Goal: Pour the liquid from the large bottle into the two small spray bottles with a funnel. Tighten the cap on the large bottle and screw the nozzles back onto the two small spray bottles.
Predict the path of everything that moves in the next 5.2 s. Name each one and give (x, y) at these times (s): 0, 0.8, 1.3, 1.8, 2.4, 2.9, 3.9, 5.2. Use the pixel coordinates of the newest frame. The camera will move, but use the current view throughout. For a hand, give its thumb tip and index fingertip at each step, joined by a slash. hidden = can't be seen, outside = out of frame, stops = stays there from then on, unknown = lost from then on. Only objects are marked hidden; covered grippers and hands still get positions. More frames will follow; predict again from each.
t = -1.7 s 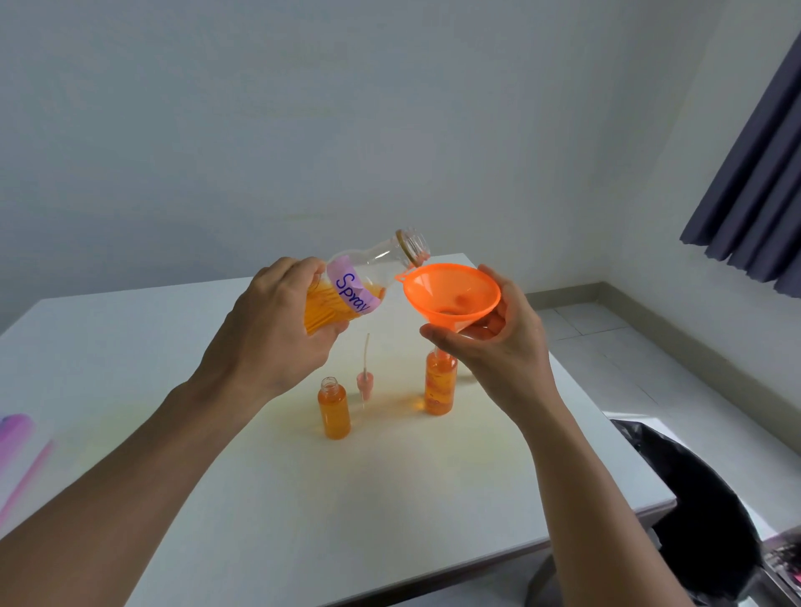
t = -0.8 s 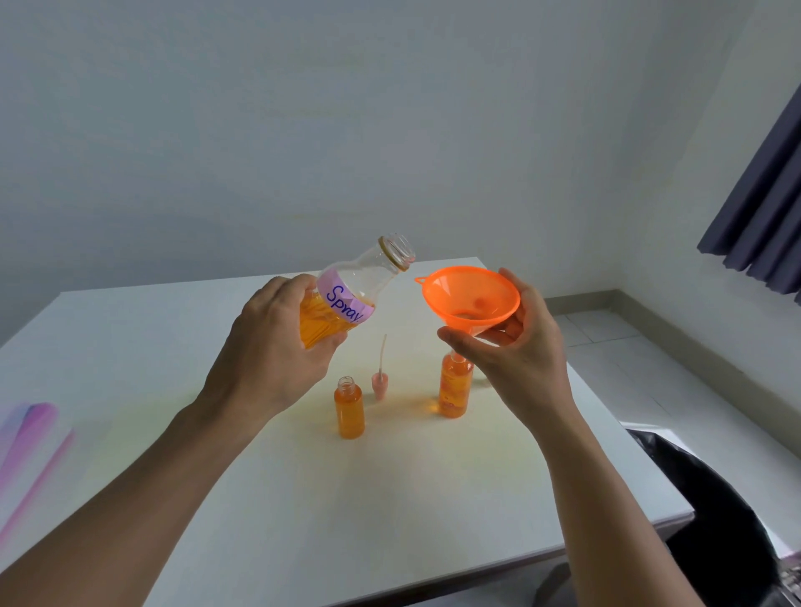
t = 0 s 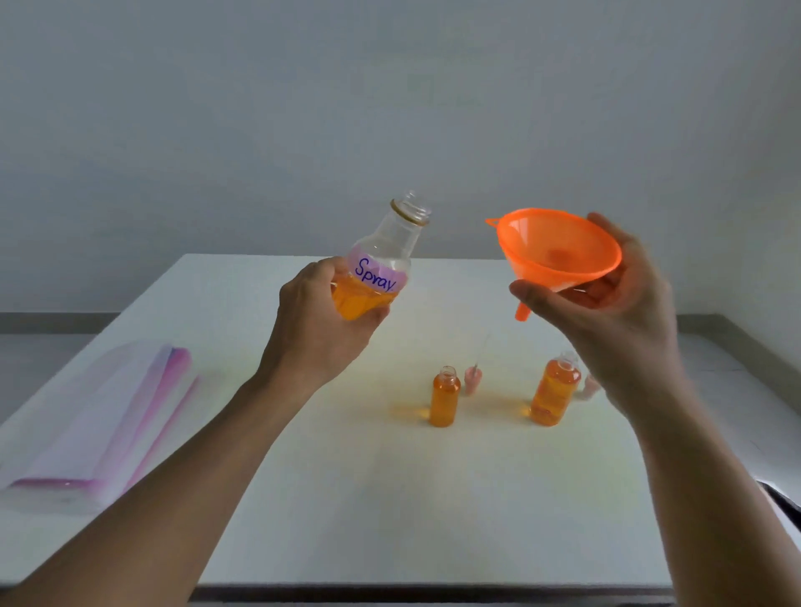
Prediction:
large bottle labeled Spray: (374, 272) (237, 302) (239, 304) (240, 304) (242, 306) (241, 307) (246, 309) (252, 302)
orange funnel: (554, 254) (317, 312) (315, 306) (309, 311) stops
gold bottle cap: hidden (312, 366) (312, 366) (312, 361) (220, 223) (223, 239) hidden (234, 238)
left hand: (390, 302)/(355, 265) (260, 310)/(226, 295) (268, 344)/(221, 313) (267, 347)/(232, 320) (265, 343)/(233, 319) (264, 341)/(237, 323) (270, 340)/(243, 323) (338, 400)/(337, 366)
right hand: (516, 289)/(592, 217) (289, 323)/(330, 286) (312, 333)/(314, 290) (302, 359)/(289, 345) (210, 232)/(236, 223) (237, 236)/(214, 236) (198, 235)/(255, 245) (444, 383)/(461, 396)

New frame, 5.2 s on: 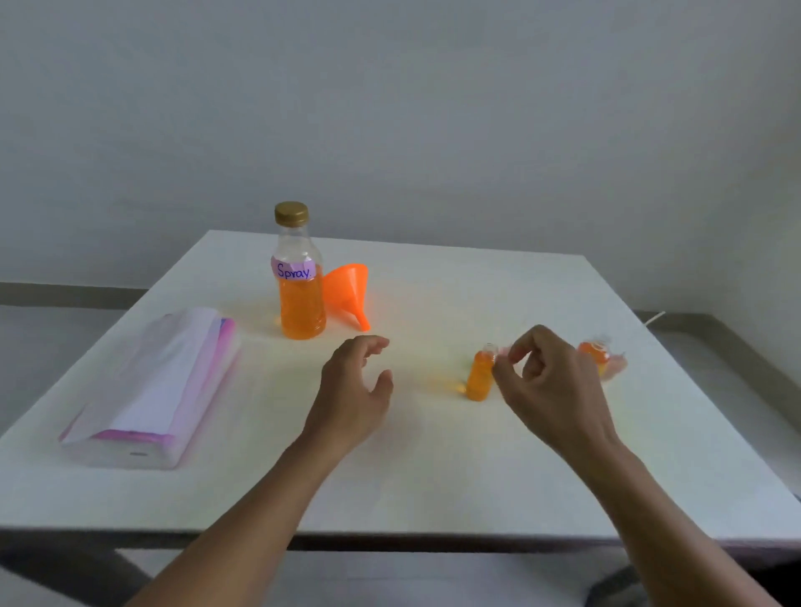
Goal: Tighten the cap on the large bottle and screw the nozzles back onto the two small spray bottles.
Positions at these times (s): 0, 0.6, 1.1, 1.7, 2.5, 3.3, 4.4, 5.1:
shorter small spray bottle: (481, 374) (478, 365) (428, 358) (430, 360) (456, 365) (455, 366) (480, 364) (477, 371)
pink spray nozzle with tube: (503, 355) (510, 356) (513, 331) (511, 319) (489, 334) (478, 339) (498, 335) (490, 338)
left hand: (388, 372)/(387, 340) (496, 376)/(481, 353) (446, 370)/(428, 343) (453, 370)/(436, 339) (477, 370)/(470, 350) (475, 371)/(468, 353) (477, 379)/(483, 369) (492, 405)/(464, 363)
right hand: (498, 357)/(515, 368) (503, 351)/(513, 350) (504, 334)/(504, 324) (516, 326)/(500, 314) (458, 340)/(482, 345) (475, 353)/(474, 312) (497, 337)/(487, 322) (486, 342)/(484, 317)

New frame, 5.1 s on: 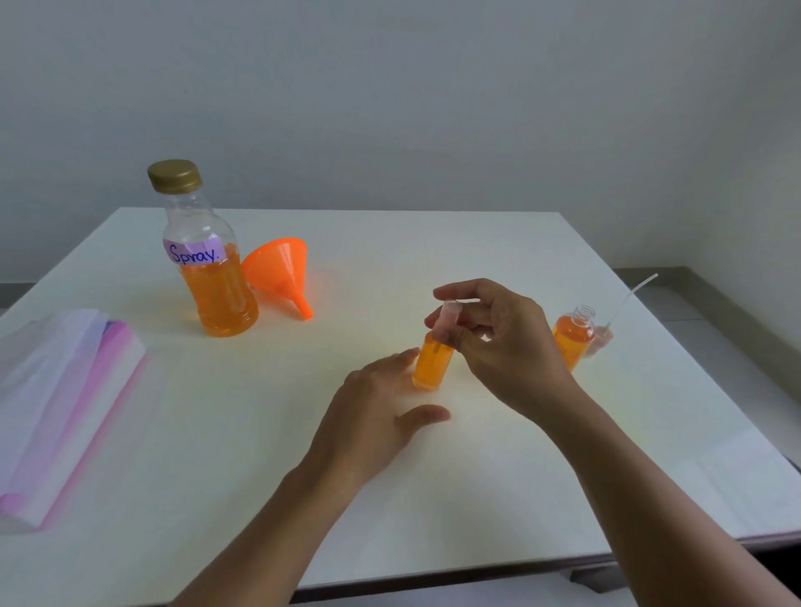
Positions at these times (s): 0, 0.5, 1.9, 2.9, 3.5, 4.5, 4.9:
taller small spray bottle: (571, 340) (571, 340) (558, 385) (494, 416) (491, 413) (506, 417) (513, 417)
pale pink spray nozzle with long tube: (599, 338) (599, 338) (643, 321) (634, 332) (652, 330) (536, 372) (547, 371)
clear nozzle cover: hidden hidden hidden (664, 329) (682, 325) (554, 361) (567, 360)
left hand: (452, 403)/(420, 350) (429, 418)/(402, 399) (553, 393)/(527, 352) (509, 427)/(488, 374) (502, 422)/(488, 374) (504, 422)/(513, 381) (513, 425)/(512, 378)
right hand: (442, 326)/(438, 296) (421, 337)/(437, 291) (643, 319)/(628, 317) (616, 354)/(625, 323) (633, 349)/(641, 318) (550, 375)/(518, 373) (552, 384)/(524, 357)

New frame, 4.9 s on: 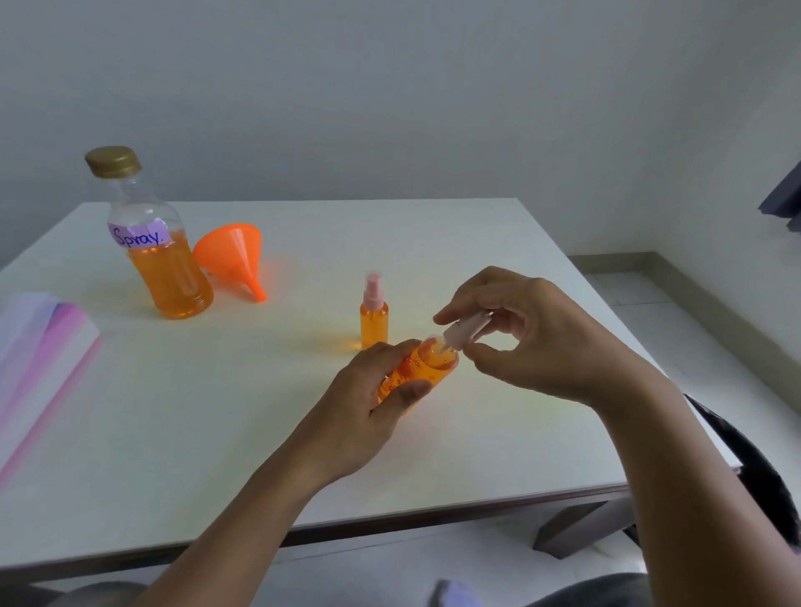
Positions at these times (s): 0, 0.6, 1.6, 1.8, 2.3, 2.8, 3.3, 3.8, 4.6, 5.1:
taller small spray bottle: (419, 369) (417, 365) (404, 359) (424, 377) (410, 364) (418, 375) (423, 384) (437, 391) (459, 336) (450, 336)
pale pink spray nozzle with long tube: (462, 332) (456, 323) (436, 317) (445, 317) (429, 312) (453, 335) (437, 322) (429, 312) (462, 301) (462, 304)
clear nozzle cover: (477, 320) (468, 312) (446, 303) (451, 302) (434, 297) (465, 321) (520, 282) (517, 343) (559, 314) (534, 292)
left hand: (431, 382)/(435, 341) (425, 375)/(423, 336) (434, 379)/(418, 335) (436, 381)/(432, 354) (439, 377)/(427, 345) (440, 388)/(434, 349) (441, 390)/(432, 352) (459, 387)/(430, 282) (486, 311)/(461, 280) (483, 318)/(453, 294)
right hand: (466, 343)/(438, 319) (452, 335)/(449, 296) (426, 323)/(420, 292) (438, 322)/(421, 296) (419, 314)/(417, 313) (450, 326)/(447, 316) (505, 286)/(502, 280) (493, 350)/(495, 341) (536, 318)/(541, 308) (520, 301)/(527, 277)

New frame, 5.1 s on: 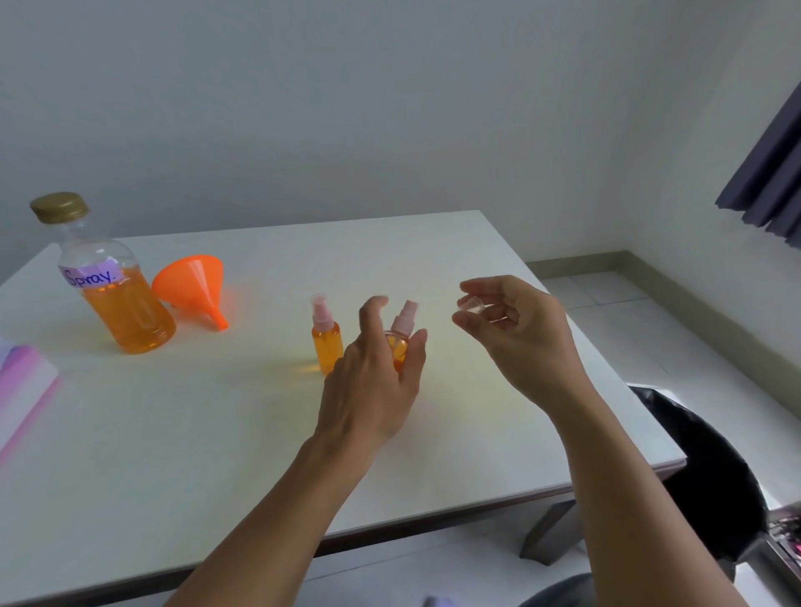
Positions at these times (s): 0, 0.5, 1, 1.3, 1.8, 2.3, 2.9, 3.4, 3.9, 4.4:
shorter small spray bottle: (328, 348) (328, 348) (328, 348) (328, 348) (328, 348) (325, 347) (295, 365) (307, 358) (319, 371) (292, 376)
taller small spray bottle: (396, 352) (365, 377) (271, 387) (125, 377) (85, 370) (96, 367) stops
pink spray nozzle with tube: (322, 315) (322, 315) (322, 315) (322, 315) (322, 315) (322, 315) (302, 320) (333, 332) (343, 357) (305, 332)
pale pink spray nozzle with long tube: (404, 320) (386, 347) (280, 343) (101, 321) (57, 329) stops
clear nozzle cover: (471, 304) (396, 336) (288, 327) (96, 306) (51, 316) stops
small clear nozzle cover: (319, 304) (319, 304) (319, 304) (319, 304) (319, 304) (319, 304) (299, 305) (339, 319) (351, 343) (412, 321)
left hand: (422, 333)/(397, 311) (412, 391)/(374, 361) (285, 380)/(274, 354) (129, 336)/(128, 339) (111, 341)/(89, 353) (97, 339)/outside (300, 335)/(310, 325) (320, 351)/(334, 345) (328, 370)/(341, 370) (313, 347)/(316, 301)
right hand: (459, 313)/(464, 290) (407, 339)/(394, 315) (385, 330)/(383, 305) (375, 350)/(368, 339) (315, 369)/(341, 325) (318, 363)/(334, 332) (283, 372)/(289, 362) (318, 336)/(328, 313) (341, 339)/(337, 352) (393, 326)/(398, 334)

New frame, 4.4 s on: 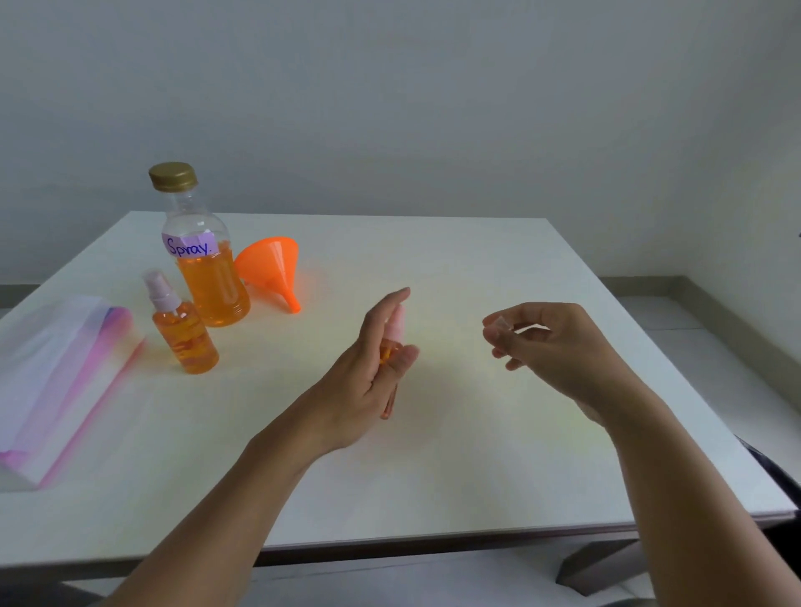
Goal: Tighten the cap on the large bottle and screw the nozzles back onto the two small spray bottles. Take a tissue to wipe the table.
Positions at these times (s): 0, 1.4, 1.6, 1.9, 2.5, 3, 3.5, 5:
shorter small spray bottle: (387, 369) (404, 338) (403, 343) (400, 351) (396, 366) (387, 364) (371, 364) (131, 374)
pink spray nozzle with tube: (394, 325) (422, 307) (419, 304) (419, 310) (420, 336) (416, 346) (398, 340) (141, 346)
small clear nozzle cover: (499, 327) (513, 332) (515, 328) (517, 325) (453, 313) (432, 339) (415, 329) (133, 330)
left hand: (411, 342)/(414, 296) (420, 308)/(430, 295) (416, 304)/(423, 299) (418, 313)/(419, 306) (426, 368)/(416, 321) (416, 374)/(402, 320) (408, 376)/(385, 319) (5, 443)/outside
right hand: (486, 330)/(489, 338) (503, 336)/(507, 335) (504, 333)/(506, 329) (507, 329)/(509, 324) (453, 322)/(453, 300) (445, 348)/(426, 333) (417, 344)/(402, 314) (84, 442)/(67, 431)

